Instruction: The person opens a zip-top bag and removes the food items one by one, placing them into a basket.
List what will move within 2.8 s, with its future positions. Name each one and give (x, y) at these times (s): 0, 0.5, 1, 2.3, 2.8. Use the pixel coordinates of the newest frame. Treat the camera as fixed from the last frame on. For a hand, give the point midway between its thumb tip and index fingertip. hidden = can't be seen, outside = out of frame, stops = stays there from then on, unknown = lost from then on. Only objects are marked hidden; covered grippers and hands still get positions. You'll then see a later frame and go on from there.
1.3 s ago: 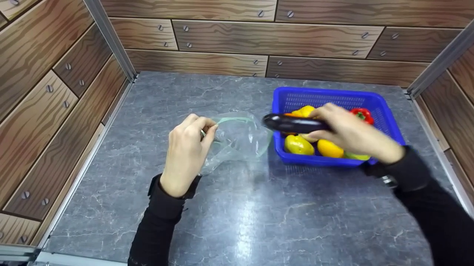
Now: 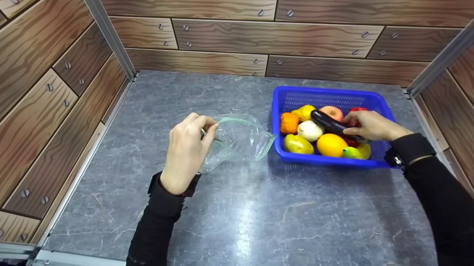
clear zip-top bag with green print: (237, 142) (235, 141) (229, 125) (225, 115) (225, 122)
left hand: (225, 132) (222, 127) (217, 103) (223, 151) (224, 158)
right hand: (345, 132) (346, 128) (344, 133) (335, 142) (331, 147)

